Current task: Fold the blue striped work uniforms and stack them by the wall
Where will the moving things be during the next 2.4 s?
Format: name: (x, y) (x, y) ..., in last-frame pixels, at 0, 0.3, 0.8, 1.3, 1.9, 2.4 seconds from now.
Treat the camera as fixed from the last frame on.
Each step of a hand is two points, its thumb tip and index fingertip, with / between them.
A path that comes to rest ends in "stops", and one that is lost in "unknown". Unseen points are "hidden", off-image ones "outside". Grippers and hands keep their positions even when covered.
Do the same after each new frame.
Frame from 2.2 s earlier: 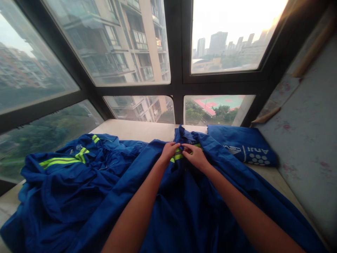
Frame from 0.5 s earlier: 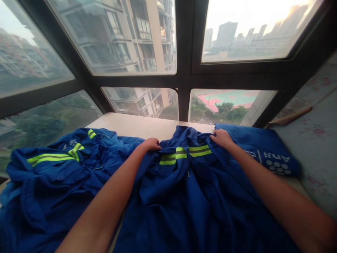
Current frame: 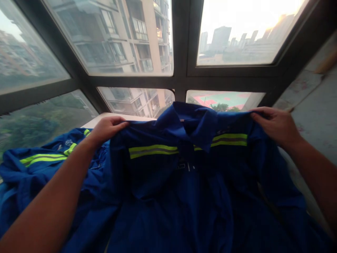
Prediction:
blue work jacket with neon stripes: (190, 221) (191, 206) (196, 212) (196, 219) (200, 227) (192, 219)
left hand: (131, 124)/(130, 125) (144, 113)/(140, 112) (184, 214)/(184, 216) (174, 213)/(174, 211) (196, 241)/(198, 236) (186, 192)/(185, 188)

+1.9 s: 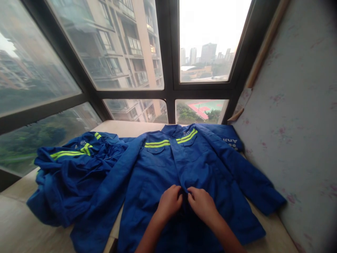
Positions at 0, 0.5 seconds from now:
left hand: (181, 194)/(183, 193) (175, 168)/(174, 167)
right hand: (190, 192)/(186, 191) (181, 179)/(180, 172)

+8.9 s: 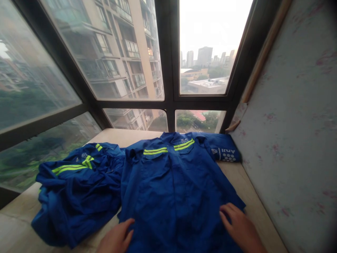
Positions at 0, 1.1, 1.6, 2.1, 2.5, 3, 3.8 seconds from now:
blue work jacket with neon stripes: (176, 193) (176, 191) (176, 188) (176, 186) (176, 187) (178, 192) (177, 196)
left hand: (132, 232)/(135, 224) (176, 201)/(179, 187) (174, 172)/(177, 162) (175, 172)/(175, 162) (173, 177)/(175, 168) (174, 197)/(175, 187) (174, 192)/(172, 182)
right hand: (222, 214)/(219, 214) (181, 203)/(175, 195) (181, 200)/(175, 192) (181, 197)/(176, 190) (180, 204)/(174, 198) (194, 226)/(186, 221) outside

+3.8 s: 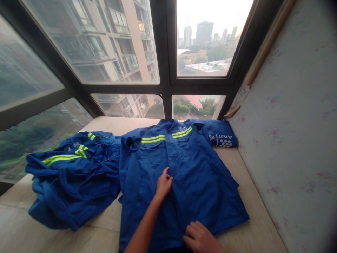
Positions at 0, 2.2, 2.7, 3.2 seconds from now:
left hand: (171, 177)/(169, 168) (103, 176)/(107, 168) (76, 166)/(72, 164) (176, 193)/(178, 179)

